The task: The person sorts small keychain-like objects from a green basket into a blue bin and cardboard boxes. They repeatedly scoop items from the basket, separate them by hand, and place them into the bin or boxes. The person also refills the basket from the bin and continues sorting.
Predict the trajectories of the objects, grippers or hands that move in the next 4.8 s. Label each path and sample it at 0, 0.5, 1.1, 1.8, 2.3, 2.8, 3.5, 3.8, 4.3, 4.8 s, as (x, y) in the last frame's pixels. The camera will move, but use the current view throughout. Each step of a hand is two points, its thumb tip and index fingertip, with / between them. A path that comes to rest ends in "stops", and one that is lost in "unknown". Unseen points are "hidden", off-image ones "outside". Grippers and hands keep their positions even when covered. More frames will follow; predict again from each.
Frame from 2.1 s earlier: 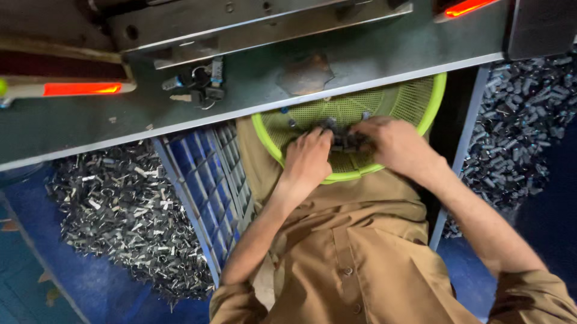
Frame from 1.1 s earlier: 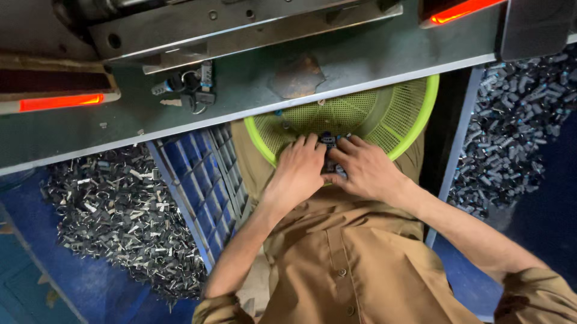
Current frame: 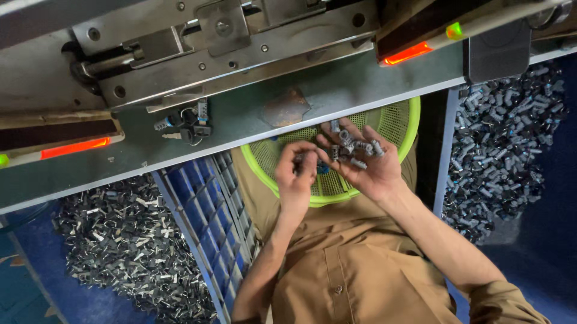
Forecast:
handful of grey lock cylinders: (353, 146) (355, 145) (351, 156) (525, 118) outside hidden hidden hidden hidden hidden
left hand: (313, 153)/(313, 149) (340, 162)/(342, 153) (300, 158)/(325, 158) (340, 219)/(337, 213) (307, 203)/(307, 201) (301, 177)/(302, 173) (307, 168)/(310, 154) (311, 168)/(314, 167) (316, 160)/(319, 156) (292, 123)/(290, 123)
right hand: (366, 126)/(341, 120) (369, 125)/(344, 116) (359, 135)/(350, 133) (573, 79)/outside outside (504, 133)/(498, 108) (343, 163)/(331, 149) (338, 171)/(327, 159) (342, 172)/(335, 156) (359, 155)/(350, 151)

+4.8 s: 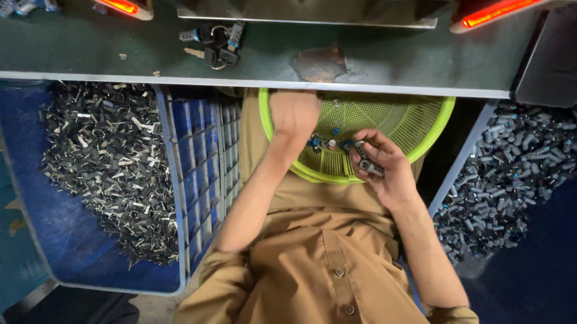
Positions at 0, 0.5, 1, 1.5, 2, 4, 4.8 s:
small bunch of grey lock cylinders: (368, 162) (380, 152) (351, 146) outside hidden hidden hidden
grey lock cylinder with blue tip: hidden hidden hidden hidden hidden (352, 162) (350, 150)
left hand: (312, 95)/(310, 95) (325, 129)/(329, 117) (368, 170)/(372, 163) (314, 150)/(322, 137) (335, 157)/(331, 145) (343, 168)/(340, 149) (332, 157)/(332, 145)
right hand: (368, 146)/(361, 139) (386, 134)/(375, 134) (356, 146)/(351, 143) outside (353, 163)/(369, 141) (357, 5)/(353, 4) (358, 152)/(363, 142)

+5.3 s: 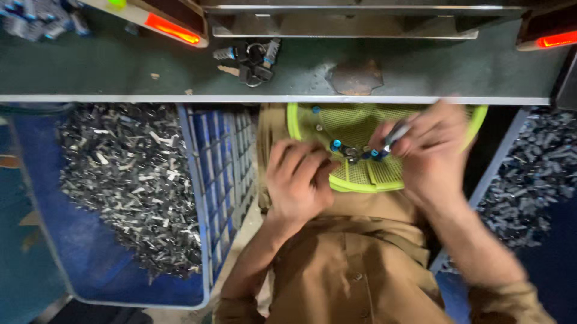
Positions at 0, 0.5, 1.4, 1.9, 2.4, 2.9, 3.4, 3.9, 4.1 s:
green plastic mesh basket: (379, 139) (379, 139) (379, 139) (379, 139) (379, 140) (368, 196) (569, 236) (495, 195) (538, 206)
grey lock cylinder with blue tip: hidden (339, 179) (361, 158) hidden hidden hidden hidden hidden hidden
bunch of blue and silver caps: (361, 152) (361, 152) (361, 152) (361, 152) (361, 152) (317, 236) (413, 190) (402, 147) (458, 147)
grey lock cylinder with black key: hidden hidden hidden hidden hidden (353, 128) outside hidden hidden
left hand: (329, 167)/(327, 161) (306, 179)/(320, 189) (341, 178)/(340, 165) (183, 164)/(213, 156) (313, 150)/(298, 131) (265, 201)/(272, 157) (409, 171)/(442, 111) (486, 199)/(519, 187) (498, 193)/(501, 185)
right hand: (403, 134)/(419, 132) (408, 5)/(408, 14) (359, 156)/(381, 146) (423, 1)/(429, 2) outside (440, 197)/(494, 163) outside (529, 302)/(532, 280) (557, 317)/(564, 292)

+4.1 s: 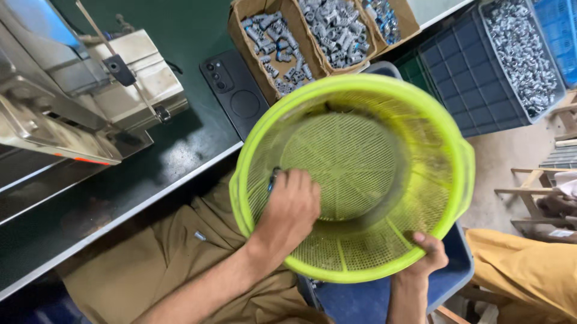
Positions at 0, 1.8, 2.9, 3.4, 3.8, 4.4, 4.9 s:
green plastic mesh basket: (352, 178) (396, 206) (159, 230) (165, 236) (166, 243) (155, 244) (209, 215)
grey lock cylinder with black key: hidden (135, 284) (140, 272) (175, 278) (185, 265) (184, 258) (187, 256)
left hand: (298, 200)/(295, 194) (135, 290)/(134, 281) (121, 282)/(123, 274) (159, 281)/(157, 281) (183, 280)/(174, 282) (189, 279)/(179, 283) (254, 236)/(260, 229)
right hand: (419, 239)/(410, 218) (443, 225)/(449, 223) (198, 246)/(196, 239) (285, 215)/(274, 216) (342, 100)/(354, 106) (327, 282)/(318, 299) (329, 247)/(311, 238)

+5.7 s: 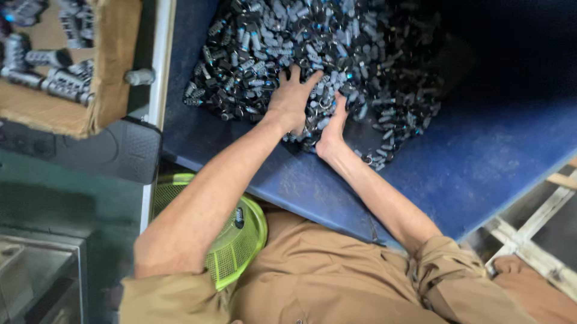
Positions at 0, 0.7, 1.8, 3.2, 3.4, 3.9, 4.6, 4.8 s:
handful of lock cylinders with keys: (320, 106) (355, 103) (202, 216) hidden hidden hidden hidden hidden
handful of lock cylinders with keys: hidden hidden hidden (349, 79) (348, 86) (396, 125) (219, 218) hidden
left hand: (295, 135)/(322, 71) (338, 132)/(354, 65) (338, 120)/(342, 65) (328, 73)/(350, 41) (323, 105)/(349, 52) (365, 144)/(383, 76) (232, 230)/(211, 217) (221, 228)/(194, 206)
right hand: (347, 88)/(321, 79) (373, 93)/(358, 80) (338, 97)/(397, 26) (319, 105)/(364, 46) (317, 116)/(339, 65) (360, 165)/(358, 80) (251, 229)/(213, 197) (266, 226)/(241, 207)

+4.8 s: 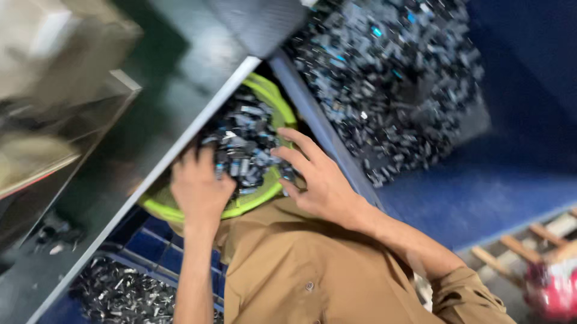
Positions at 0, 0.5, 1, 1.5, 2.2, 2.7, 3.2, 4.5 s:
left hand: (225, 174)/(212, 139) (268, 172)/(274, 153) (245, 181)/(242, 156) (278, 229)/(280, 187) (249, 195)/(262, 175) (282, 194)/(294, 177) (335, 205)/(342, 187) (352, 103)/(371, 50)
right hand: (285, 183)/(278, 151) (295, 164)/(302, 116) (314, 188)/(305, 166) (282, 244)/(272, 224) (312, 194)/(310, 162) (313, 219)/(317, 193) (341, 238)/(344, 234) (383, 49)/(357, 47)

